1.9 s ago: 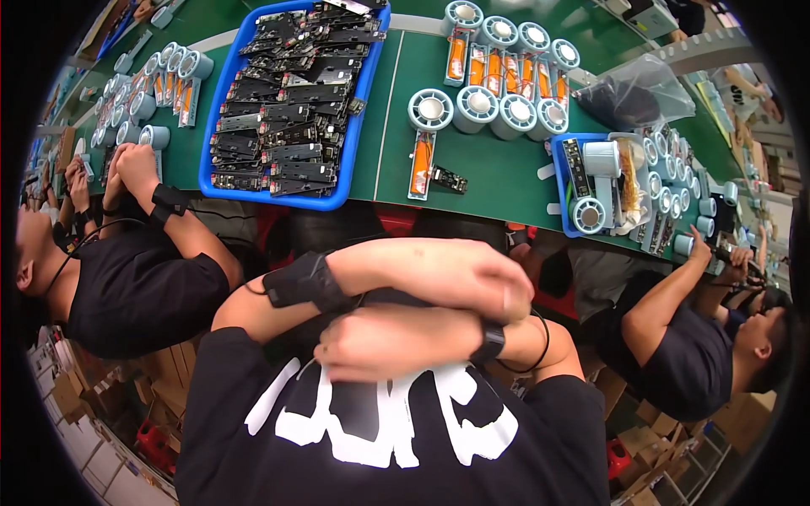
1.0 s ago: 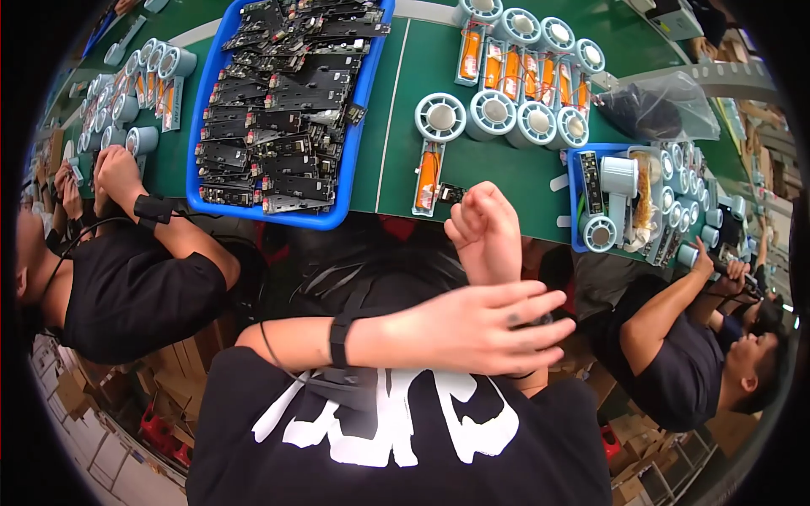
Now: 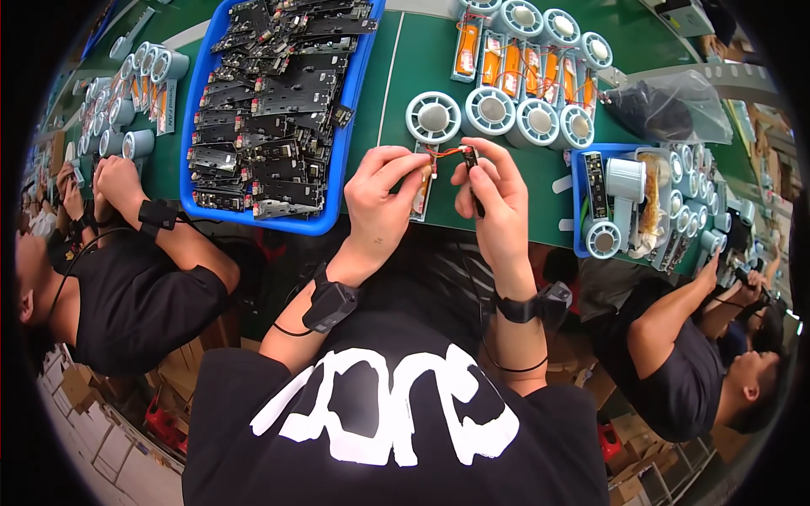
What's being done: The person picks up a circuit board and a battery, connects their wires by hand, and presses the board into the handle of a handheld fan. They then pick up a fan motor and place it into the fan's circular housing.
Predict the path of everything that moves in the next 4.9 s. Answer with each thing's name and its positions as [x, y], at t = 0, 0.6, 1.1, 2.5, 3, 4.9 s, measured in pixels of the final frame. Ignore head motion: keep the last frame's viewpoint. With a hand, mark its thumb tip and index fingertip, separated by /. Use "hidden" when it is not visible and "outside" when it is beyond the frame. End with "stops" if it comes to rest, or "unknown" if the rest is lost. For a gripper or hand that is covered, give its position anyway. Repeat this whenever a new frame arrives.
left hand: [424, 171]/[425, 155] [428, 173]/[433, 161] [445, 177]/[445, 167] [448, 176]/[444, 165] [450, 181]/[453, 165] [449, 173]/[450, 164]
right hand: [461, 177]/[465, 139] [439, 180]/[457, 139] [465, 183]/[471, 152] [462, 185]/[461, 157] stops

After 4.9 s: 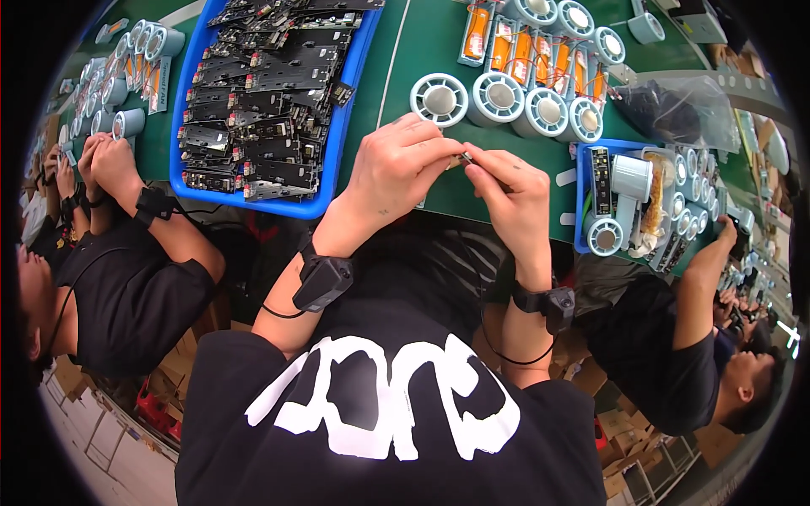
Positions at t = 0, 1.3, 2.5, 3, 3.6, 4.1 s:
light blue handheld fan housing: [435, 118] [435, 118] [435, 118] [443, 143] [440, 134] [443, 135]
black circuit board: [472, 162] [491, 170] [466, 168] [472, 188] [447, 166] [459, 158]
left hand: [452, 158]/[454, 149] [458, 172]/[458, 160] [432, 171]/[429, 141] [425, 161]/[433, 149] [435, 170]/[435, 157] [437, 187]/[443, 150]
right hand: [471, 168]/[466, 144] [478, 178]/[467, 156] [469, 176]/[457, 154] [477, 166]/[461, 153] [454, 177]/[456, 151] [459, 167]/[463, 144]

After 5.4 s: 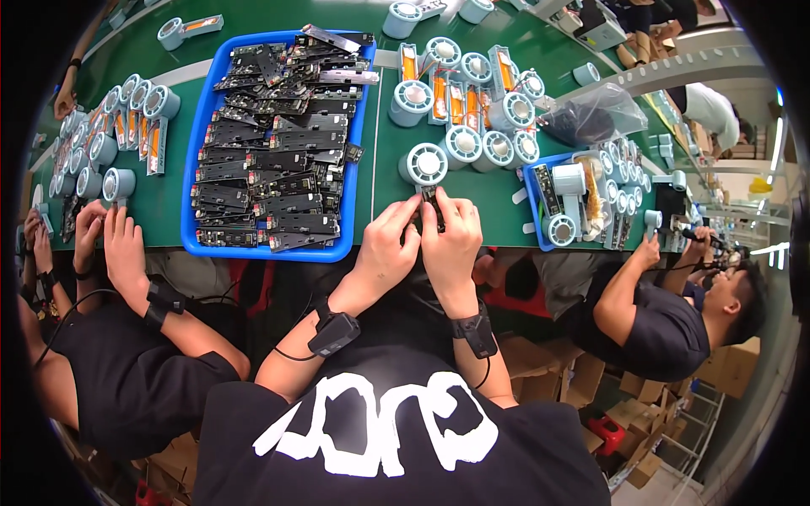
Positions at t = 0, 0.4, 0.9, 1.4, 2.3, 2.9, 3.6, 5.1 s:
light blue handheld fan housing: [427, 181] [427, 183] [427, 182] [458, 178] outside outside [425, 19] hidden
black circuit board: [434, 207] [435, 209] [434, 202] [460, 195] outside [442, 2] hidden hidden
light blue handheld fan housing: [185, 30] [185, 30] [185, 30] [185, 30] [185, 30] [185, 30] [185, 30] outside
left hand: [411, 224]/[419, 195] [410, 224]/[421, 200] [407, 218]/[417, 202] [402, 229]/[413, 217] [397, 232]/[408, 226] [400, 237]/[410, 231] [405, 252]/[418, 240] [434, 253]/[439, 243]
right hand: [431, 206]/[439, 189] [430, 206]/[440, 190] [424, 202]/[438, 192] [452, 191]/[459, 199] outside/[488, 7] [446, 0]/[467, 11] [428, 28]/[444, 16] [420, 23]/[435, 17]

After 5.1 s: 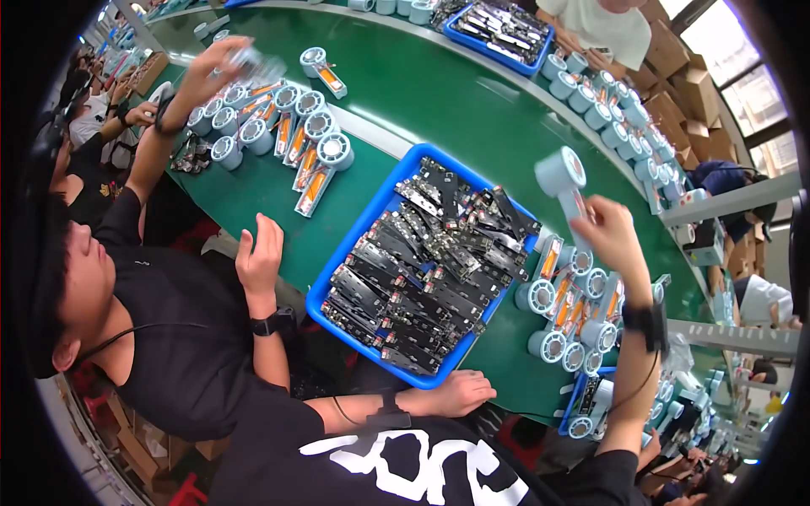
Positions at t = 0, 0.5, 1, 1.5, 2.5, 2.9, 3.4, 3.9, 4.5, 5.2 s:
light blue handheld fan housing: [567, 190] [508, 374] [502, 352] [500, 353] [503, 355] [499, 348] [504, 353] [508, 359] [514, 367] [514, 367]
black circuit board: hidden hidden hidden hidden [405, 347] [398, 350] [444, 382] [460, 380] [466, 368] [471, 364]
left hand: [483, 399]/[491, 395] [480, 396]/[486, 390] [454, 406]/[462, 398] [454, 406]/[460, 398] [404, 360]/[417, 340] [397, 353]/[407, 342] [448, 388]/[453, 369] [479, 385]/[474, 369] [479, 371]/[478, 357] [482, 370]/[484, 355]
right hand: [575, 228]/[587, 225] [494, 396]/[502, 392] [488, 373]/[502, 375] [482, 375]/[500, 373] [487, 371]/[506, 355] [483, 368]/[504, 351] [485, 372]/[491, 363] [487, 371]/[490, 369] [489, 372]/[492, 372] [489, 367]/[495, 363]

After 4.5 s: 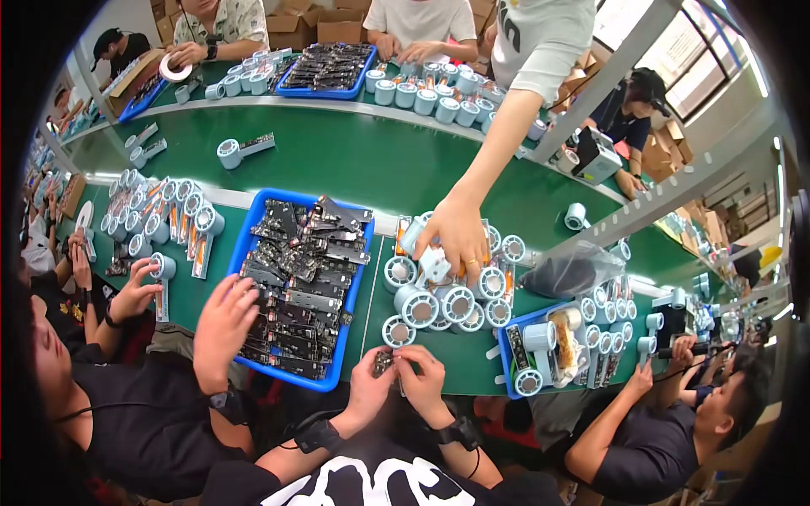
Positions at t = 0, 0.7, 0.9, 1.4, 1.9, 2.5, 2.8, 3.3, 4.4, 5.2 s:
black circuit board: [382, 364] [382, 357] [382, 359] [381, 358] [377, 356] [372, 354] [369, 353] [378, 360] [393, 383] [368, 363]
left hand: [396, 362]/[390, 351] [394, 359]/[393, 346] [394, 361]/[393, 348] [396, 370]/[399, 358] [483, 276]/[501, 270] [497, 335]/[508, 325] [376, 358]/[375, 342] [375, 354]/[385, 338] [386, 384]/[385, 363] [371, 362]/[375, 345]
right hand: [398, 358]/[400, 356] [395, 352]/[396, 346] [395, 353]/[396, 347] [397, 351]/[398, 347] [450, 381]/[446, 372] [426, 350]/[432, 348] [387, 343]/[386, 338] [394, 352]/[396, 348] [404, 344]/[404, 343] [403, 349]/[404, 348]

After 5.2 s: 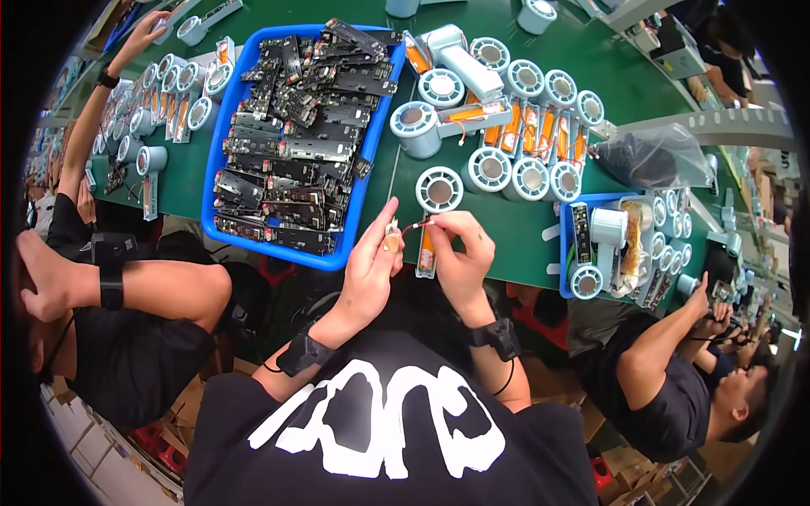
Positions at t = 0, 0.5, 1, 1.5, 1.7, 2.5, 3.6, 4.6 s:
black circuit board: [392, 235] [410, 230] [407, 233] [403, 231] [403, 229] hidden [413, 242] [399, 222]
left hand: [395, 233]/[403, 210] [402, 235]/[408, 212] [407, 243]/[405, 217] [406, 240]/[404, 215] [405, 239]/[402, 216] [432, 241]/[435, 217] [413, 241]/[420, 228] [398, 233]/[396, 209]
right hand: [438, 218]/[441, 216] [423, 223]/[427, 220] [420, 226]/[425, 224] [418, 224]/[423, 225] [418, 226]/[422, 224] [445, 240]/[445, 235] [442, 241]/[428, 231] [420, 227]/[417, 213]

